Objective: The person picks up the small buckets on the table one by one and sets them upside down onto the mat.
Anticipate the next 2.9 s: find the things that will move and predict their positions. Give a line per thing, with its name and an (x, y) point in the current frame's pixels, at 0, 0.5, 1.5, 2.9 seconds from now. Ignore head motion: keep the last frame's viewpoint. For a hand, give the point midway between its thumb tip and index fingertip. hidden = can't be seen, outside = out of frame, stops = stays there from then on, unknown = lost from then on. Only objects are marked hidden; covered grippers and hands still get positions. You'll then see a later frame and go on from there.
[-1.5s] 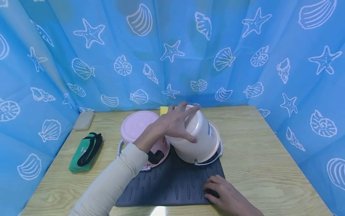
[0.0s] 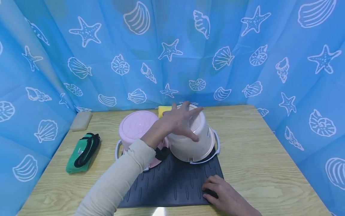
left hand: (202, 122) (203, 122) (208, 123) (214, 123)

